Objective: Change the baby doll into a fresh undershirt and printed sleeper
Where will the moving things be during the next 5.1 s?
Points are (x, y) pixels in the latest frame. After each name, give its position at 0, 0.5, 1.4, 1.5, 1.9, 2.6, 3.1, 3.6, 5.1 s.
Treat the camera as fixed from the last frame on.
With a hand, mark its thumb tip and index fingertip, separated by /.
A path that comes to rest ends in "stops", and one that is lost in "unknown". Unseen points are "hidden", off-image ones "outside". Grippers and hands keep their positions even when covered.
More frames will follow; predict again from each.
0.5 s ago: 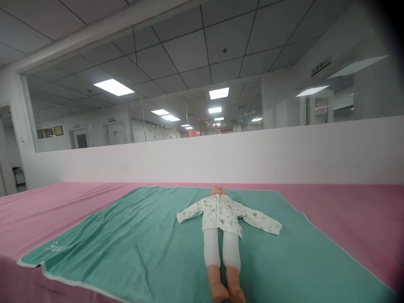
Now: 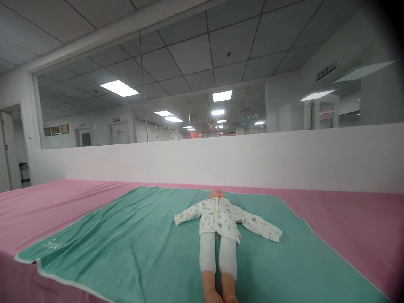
white printed baby pants: hidden outside outside outside (222, 287) (217, 257) (213, 254) (214, 256) (221, 254)
baby doll: (218, 233) (218, 233) (218, 233) (218, 233) (220, 226) (220, 228) (216, 224) stops

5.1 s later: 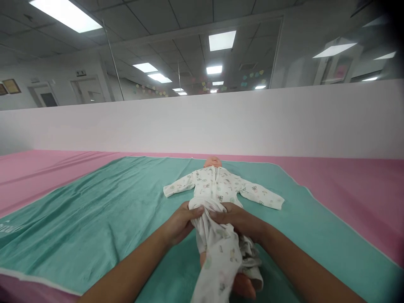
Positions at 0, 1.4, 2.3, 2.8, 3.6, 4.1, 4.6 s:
white printed baby pants: (221, 244) (225, 246) (219, 240) (222, 235) (228, 235) (219, 238) (211, 267)
baby doll: (217, 200) (213, 208) (212, 208) (215, 208) (224, 211) (224, 211) (230, 220)
left hand: (204, 208)/(215, 205) (212, 220)/(219, 213) (203, 204)/(216, 202) (213, 234)/(220, 209) (224, 227)/(213, 191) (204, 220)/(209, 213) (216, 294)/(214, 263)
right hand: (214, 222)/(208, 221) (221, 206)/(208, 203) (212, 246)/(204, 231) (222, 227)/(217, 225) (216, 217)/(227, 224) (212, 229)/(210, 222) (214, 266)/(203, 247)

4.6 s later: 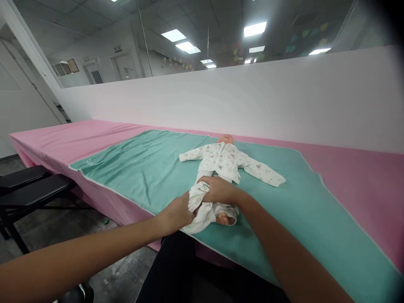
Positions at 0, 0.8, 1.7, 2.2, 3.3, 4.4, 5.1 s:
white printed baby pants: (205, 209) (212, 209) (211, 201) (210, 196) (216, 203) (222, 195) (219, 193)
baby doll: (219, 175) (215, 175) (211, 174) (213, 171) (215, 172) (216, 168) (214, 167)
left hand: (200, 212)/(203, 199) (197, 210)/(197, 190) (188, 196)/(195, 183) (190, 203)/(198, 178) (184, 154)/(185, 148) (216, 173)/(216, 170) (206, 163)/(212, 159)
right hand: (202, 199)/(197, 189) (201, 200)/(189, 189) (202, 200)/(192, 181) (209, 184)/(201, 175) (267, 183)/(273, 180) (224, 165)/(226, 167) (224, 169)/(225, 158)

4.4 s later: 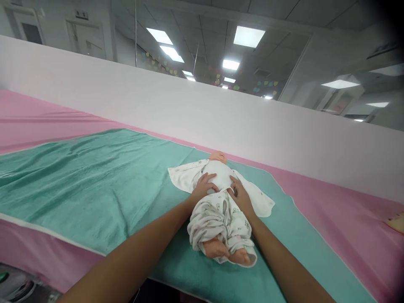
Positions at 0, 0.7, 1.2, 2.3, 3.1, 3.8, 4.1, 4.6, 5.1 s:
white printed baby pants: (220, 222) (219, 221) (214, 218) (218, 220) (216, 214) (220, 217) (220, 220) (221, 215) (220, 215)
left hand: (217, 197)/(217, 193) (215, 187)/(220, 182) (205, 184)/(207, 177) (210, 191)/(208, 188) (212, 168)/(206, 172) (213, 175)/(210, 175) (216, 176)/(208, 178) (212, 175)/(215, 178) (212, 172)/(212, 170)
right hand: (229, 189)/(230, 191) (229, 194)/(228, 180) (234, 194)/(229, 184) (235, 184)/(235, 176) (235, 179)/(232, 175) (230, 175)/(229, 175) (217, 174)/(220, 177) (229, 161)/(224, 168) (229, 172)/(231, 177)

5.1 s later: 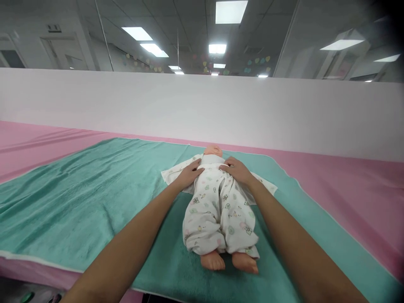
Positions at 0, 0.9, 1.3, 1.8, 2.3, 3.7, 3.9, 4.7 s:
white printed baby pants: (219, 210) (215, 203) (216, 204) (217, 203) (216, 201) (218, 213) (219, 212) (217, 209)
left hand: (203, 169)/(204, 166) (201, 170)/(196, 177) (200, 187)/(204, 181) (201, 176)/(205, 173) unknown
right hand: (221, 166)/(225, 170) (230, 175)/(231, 178) (231, 175)/(228, 179) (233, 177)/(227, 175) (232, 181)/(234, 180) (234, 169)/(230, 175) (233, 169)/(230, 176) (226, 160)/(230, 166)

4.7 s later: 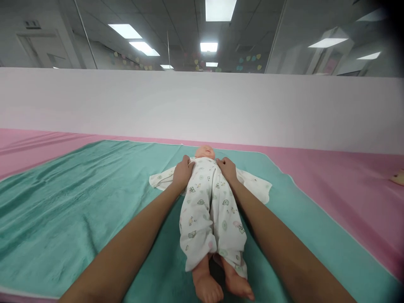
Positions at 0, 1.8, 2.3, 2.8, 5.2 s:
right hand: (219, 159)/(224, 166) (222, 169)/(216, 173) unknown

